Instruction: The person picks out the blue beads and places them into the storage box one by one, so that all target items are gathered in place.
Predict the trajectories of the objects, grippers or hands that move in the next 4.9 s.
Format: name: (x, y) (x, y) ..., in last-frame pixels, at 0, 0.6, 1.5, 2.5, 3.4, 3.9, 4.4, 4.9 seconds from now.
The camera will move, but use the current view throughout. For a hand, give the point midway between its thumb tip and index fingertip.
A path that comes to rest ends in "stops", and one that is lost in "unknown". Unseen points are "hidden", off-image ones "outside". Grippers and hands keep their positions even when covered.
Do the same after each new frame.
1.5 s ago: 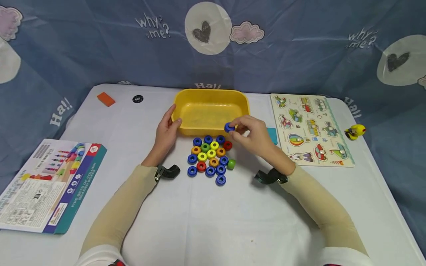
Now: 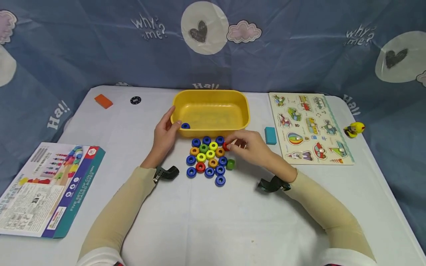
blue bead: (223, 161) (223, 162) (221, 133) (192, 121) stops
blue bead: (220, 171) (220, 171) (220, 171) (220, 171) (220, 171) (219, 173) (220, 171) (209, 116)
right hand: (223, 145) (220, 164) (217, 133) (186, 120) (214, 167) (214, 173) (215, 170) (203, 117)

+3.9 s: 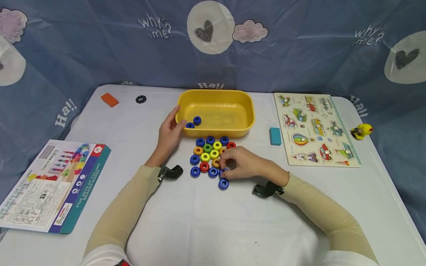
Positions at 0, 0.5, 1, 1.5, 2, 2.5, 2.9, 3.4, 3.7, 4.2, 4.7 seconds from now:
blue bead: (223, 173) (224, 171) (214, 116) (205, 119) stops
blue bead: (224, 184) (224, 184) (224, 184) (224, 184) (224, 184) (224, 184) (224, 184) (223, 186) (222, 186) (220, 115) (218, 116)
right hand: (219, 173) (219, 170) (208, 117) (199, 119) (199, 118) (207, 148) (211, 190) (214, 192) (215, 190) (213, 118) (212, 118)

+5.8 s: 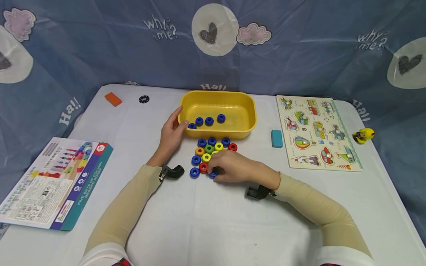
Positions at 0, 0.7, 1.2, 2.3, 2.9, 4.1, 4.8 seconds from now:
blue bead: (213, 173) (228, 115) (230, 118) stops
blue bead: (194, 173) (194, 173) (194, 173) (196, 173) (195, 170) (218, 123) (218, 123)
right hand: (208, 177) (221, 117) (222, 118) (189, 176) (189, 172) (211, 123) (202, 120)

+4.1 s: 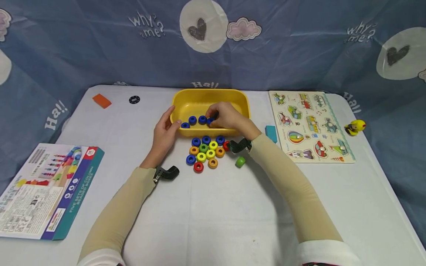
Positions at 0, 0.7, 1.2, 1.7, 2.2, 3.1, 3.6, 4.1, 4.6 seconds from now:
blue bead: (191, 160) (191, 160) (191, 160) (190, 159) (189, 159) (220, 118) stops
right hand: (204, 122) (194, 119) (181, 158) (182, 162) (181, 163) (211, 119) (211, 119) (204, 123) (213, 144)

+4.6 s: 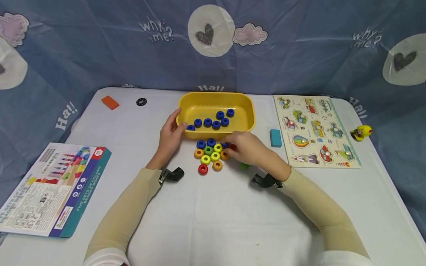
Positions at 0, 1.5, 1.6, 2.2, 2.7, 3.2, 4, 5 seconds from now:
blue bead: (225, 145) (226, 148) (226, 148) (223, 136) (231, 119) stops
right hand: (218, 146) (219, 147) (220, 148) (217, 137) (226, 121) (223, 120) (208, 146) (209, 150)

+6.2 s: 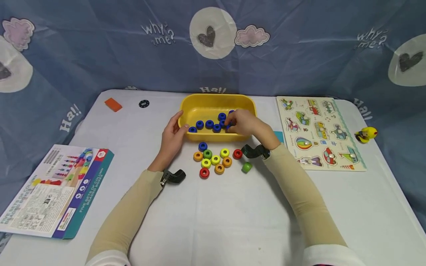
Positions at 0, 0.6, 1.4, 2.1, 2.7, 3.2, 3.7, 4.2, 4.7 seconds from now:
blue bead: (203, 146) (203, 146) (203, 146) (203, 150) (203, 152) (204, 141) (235, 120) stops
right hand: (223, 129) (223, 122) (199, 142) (198, 151) (196, 154) (197, 143) (228, 121) stops

